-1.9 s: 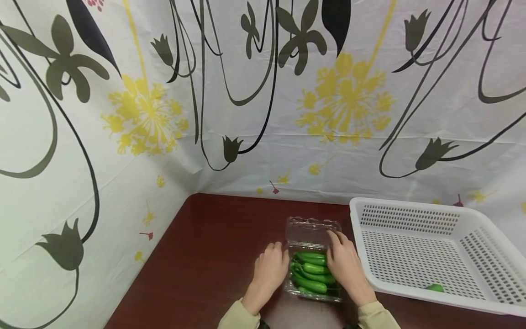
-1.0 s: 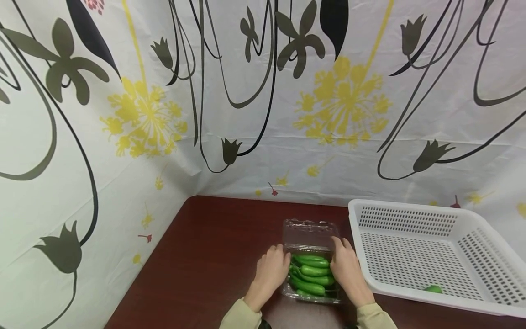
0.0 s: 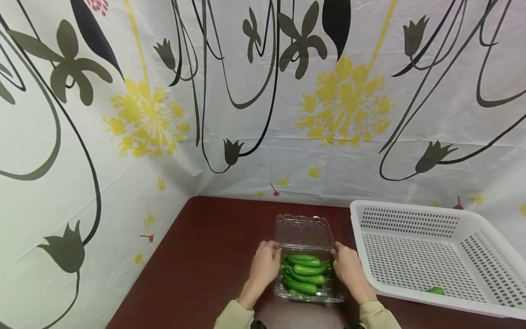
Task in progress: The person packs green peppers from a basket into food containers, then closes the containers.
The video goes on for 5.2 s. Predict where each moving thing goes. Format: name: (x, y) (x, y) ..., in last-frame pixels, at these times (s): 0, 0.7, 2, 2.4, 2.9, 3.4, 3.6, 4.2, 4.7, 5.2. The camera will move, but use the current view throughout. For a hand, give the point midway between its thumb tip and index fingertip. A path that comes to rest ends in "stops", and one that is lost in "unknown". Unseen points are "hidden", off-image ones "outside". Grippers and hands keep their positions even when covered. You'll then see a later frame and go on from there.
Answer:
left hand: (284, 249) (283, 249) (280, 246) (279, 246) (277, 246) (275, 244) (275, 244) (275, 244) stops

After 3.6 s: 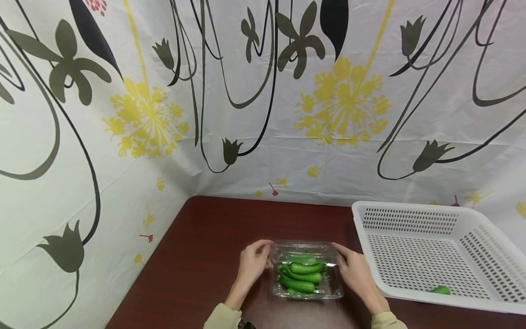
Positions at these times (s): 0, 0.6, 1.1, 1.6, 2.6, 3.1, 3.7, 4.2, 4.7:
left hand: (277, 245) (277, 245) (275, 246) (275, 249) (274, 260) (274, 266) (275, 273) (276, 279) (277, 283)
right hand: (341, 248) (341, 247) (339, 248) (336, 250) (340, 257) (341, 263) (342, 269) (344, 275) (345, 280)

